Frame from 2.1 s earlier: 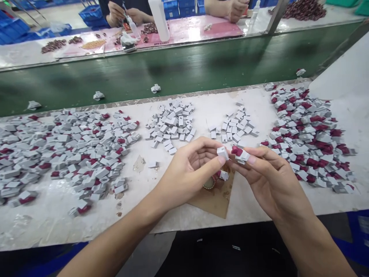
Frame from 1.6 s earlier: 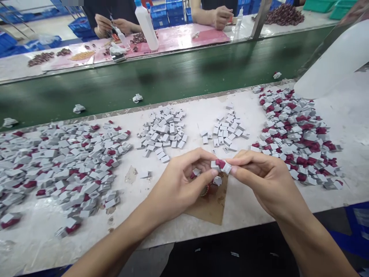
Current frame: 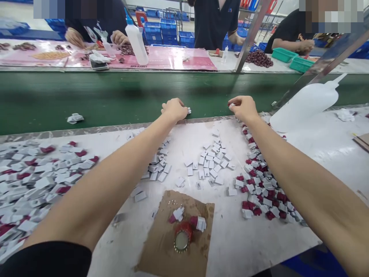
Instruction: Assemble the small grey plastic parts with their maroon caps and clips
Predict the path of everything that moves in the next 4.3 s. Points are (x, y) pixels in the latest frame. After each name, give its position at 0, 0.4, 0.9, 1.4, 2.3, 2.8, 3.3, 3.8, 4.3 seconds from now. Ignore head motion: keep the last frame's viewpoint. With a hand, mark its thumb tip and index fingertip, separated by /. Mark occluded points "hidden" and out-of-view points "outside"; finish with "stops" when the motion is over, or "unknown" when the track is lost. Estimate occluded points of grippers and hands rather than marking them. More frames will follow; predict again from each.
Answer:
grey part with maroon cap: (189, 111) (170, 124) stops
grey part with maroon cap: (231, 105) (224, 144) (223, 217) (206, 274) outside (221, 272) outside (215, 162) hidden
grey part with maroon cap: (274, 104) (274, 104) (274, 104) (274, 104) (274, 104) (274, 104) (274, 104) (274, 104) (218, 109)
small grey clip: hidden hidden hidden hidden (131, 254) (192, 229) (204, 241) hidden hidden
left hand: (191, 109)/(190, 107) (225, 138)/(222, 139) (180, 189)/(189, 181) (159, 182)/(163, 181) (133, 256)/(134, 245) (203, 238)/(200, 223) (220, 246)/(217, 234) (214, 162)/(214, 159) unknown
right hand: (227, 105)/(227, 102) (222, 146)/(223, 145) (224, 211)/(221, 205) (217, 248)/(213, 243) (205, 257)/(199, 272) (229, 236)/(227, 227) (220, 248)/(221, 246) (220, 159)/(218, 152) (210, 102)/(214, 99)

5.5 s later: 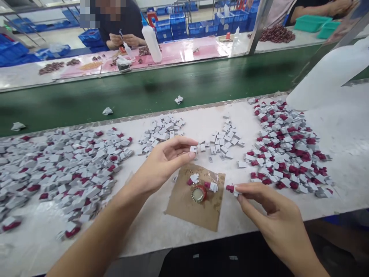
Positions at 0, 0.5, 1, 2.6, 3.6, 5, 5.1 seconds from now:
grey part with maroon cap: (233, 189) (194, 202) (218, 169) (193, 96) (129, 107) stops
grey part with maroon cap: hidden hidden hidden (262, 130) (243, 156) (219, 197) (208, 198)
small grey clip: (194, 149) (184, 164) (211, 163) hidden hidden hidden hidden
left hand: (199, 152)/(199, 147) (190, 166)/(190, 160) (221, 169)/(218, 162) (197, 87)/(191, 98) (233, 148)/(234, 152) (168, 191)/(166, 190) (171, 190)/(168, 186)
right hand: (238, 196)/(234, 193) (209, 203)/(201, 207) (230, 166)/(230, 161) (258, 132)/(262, 136) (243, 162)/(246, 155) (229, 202)/(221, 200) (218, 203)/(209, 204)

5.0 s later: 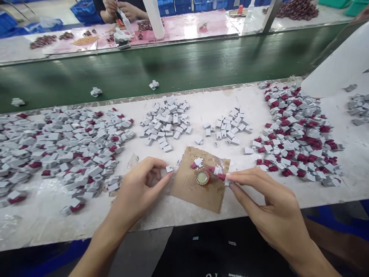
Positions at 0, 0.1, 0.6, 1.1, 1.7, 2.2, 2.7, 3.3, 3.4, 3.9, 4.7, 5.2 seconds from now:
grey part with maroon cap: (224, 178) (213, 179) (212, 171) (226, 152) (247, 137) (265, 120) (282, 120) (222, 85) (205, 75) (184, 77) (112, 83) (112, 83)
grey part with maroon cap: hidden hidden hidden hidden hidden hidden hidden (289, 117) (281, 119) (284, 117) (249, 169) (241, 184)
small grey clip: (170, 169) (171, 167) (189, 156) (214, 150) (234, 139) (248, 130) (259, 133) hidden hidden hidden hidden hidden
small grey clip: hidden hidden hidden hidden hidden hidden hidden hidden hidden hidden (188, 140) (171, 175)
left hand: (171, 172)/(168, 171) (174, 171)/(170, 167) (198, 161)/(194, 154) (228, 156)/(221, 152) (243, 146)/(240, 144) (265, 138)/(254, 132) (268, 139)/(267, 137) (224, 77)/(219, 85) (212, 67)/(206, 78) (202, 92)/(200, 92) (190, 144)/(187, 143) (174, 178)/(171, 168)
right hand: (234, 184)/(227, 181) (224, 184)/(214, 184) (221, 173)/(214, 170) (230, 155)/(229, 148) (246, 145)/(245, 140) (261, 136)/(263, 132) (271, 144)/(277, 137) (280, 126)/(271, 121) (275, 125)/(268, 124) (282, 127)/(271, 126) (249, 178)/(249, 179) (247, 182)/(244, 179)

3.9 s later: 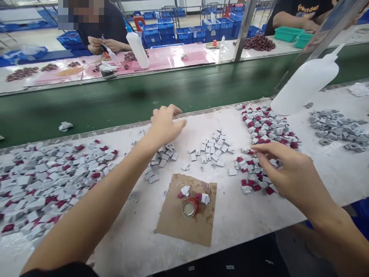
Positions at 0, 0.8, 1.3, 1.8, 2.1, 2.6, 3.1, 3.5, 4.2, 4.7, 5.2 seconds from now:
grey part with maroon cap: (167, 109) (93, 132) stops
grey part with maroon cap: (253, 151) (231, 200) (225, 218) (227, 219) (213, 224) (192, 220) (207, 204) (210, 200) (204, 141) (181, 106) (111, 135)
grey part with maroon cap: hidden hidden hidden hidden hidden hidden hidden hidden hidden (246, 118) (238, 154)
small grey clip: hidden (174, 172) (159, 210) (160, 209) (153, 231) (149, 228) (198, 195) (201, 190) hidden hidden hidden
left hand: (185, 121)/(184, 119) (175, 177)/(174, 175) (162, 214)/(159, 202) (162, 211)/(164, 209) (152, 231)/(158, 228) (153, 231)/(155, 225) (205, 201)/(207, 188) (209, 196)/(211, 184) (207, 142)/(207, 138) (182, 108)/(180, 108) (239, 153)/(238, 155)
right hand: (258, 152)/(250, 149) (237, 203)/(236, 205) (234, 209)/(232, 205) (236, 214)/(231, 214) (223, 218)/(217, 217) (201, 219)/(191, 224) (217, 192)/(215, 188) (216, 193)/(215, 189) (236, 139)/(231, 135) (242, 123)/(239, 119) (235, 159)/(236, 152)

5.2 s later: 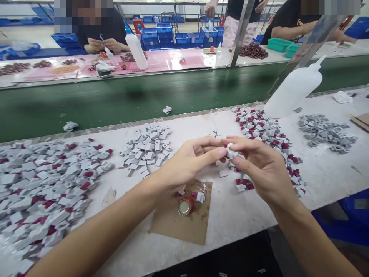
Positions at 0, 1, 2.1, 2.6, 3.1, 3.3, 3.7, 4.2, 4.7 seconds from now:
grey part with maroon cap: (232, 152) (226, 204) (189, 214) (202, 191) (207, 187) (210, 183) (198, 126) (186, 106) (134, 126)
grey part with maroon cap: hidden hidden hidden hidden hidden hidden (240, 132) (231, 129) (214, 171)
small grey clip: hidden (171, 157) (146, 202) (183, 188) (199, 184) (203, 182) hidden hidden hidden
left hand: (233, 150)/(233, 153) (168, 159)/(173, 156) (146, 205)/(149, 201) (188, 196)/(186, 187) (208, 190)/(207, 185) (211, 190)/(209, 184) (196, 131)/(197, 129) (191, 112)/(191, 105) (216, 171)/(219, 171)
right hand: (230, 157)/(230, 150) (234, 209)/(230, 209) (197, 217)/(187, 223) (208, 192)/(205, 188) (211, 189)/(208, 186) (211, 187)/(208, 185) (237, 136)/(233, 132) (231, 130)/(230, 128) (219, 176)/(218, 167)

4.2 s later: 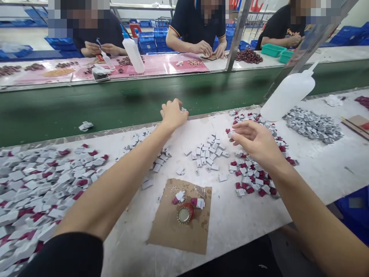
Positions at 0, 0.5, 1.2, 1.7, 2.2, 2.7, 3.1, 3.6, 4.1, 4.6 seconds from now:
grey part with maroon cap: (184, 110) (104, 130) stops
grey part with maroon cap: (230, 133) (211, 181) (210, 213) (165, 240) (192, 207) (194, 209) (208, 194) (186, 111) (173, 119) (173, 119)
grey part with maroon cap: hidden hidden hidden hidden hidden hidden hidden (243, 142) (243, 137) (224, 167)
small grey clip: hidden hidden (169, 155) (162, 177) (184, 184) (200, 187) (207, 180) hidden hidden hidden
left hand: (189, 116)/(189, 109) (216, 177)/(219, 177) (168, 157)/(171, 156) (164, 182)/(168, 174) (192, 191)/(187, 184) (211, 197)/(206, 189) (214, 186)/(211, 181) (188, 114)/(187, 113) (172, 151)/(175, 147) (187, 170)/(185, 170)
right hand: (230, 134)/(229, 132) (220, 182)/(218, 172) (226, 214)/(222, 214) (195, 223)/(189, 229) (212, 195)/(212, 191) (212, 192)/(213, 190) (216, 184)/(215, 181) (247, 145)/(240, 144) (242, 137)/(238, 135) (225, 169)/(221, 160)

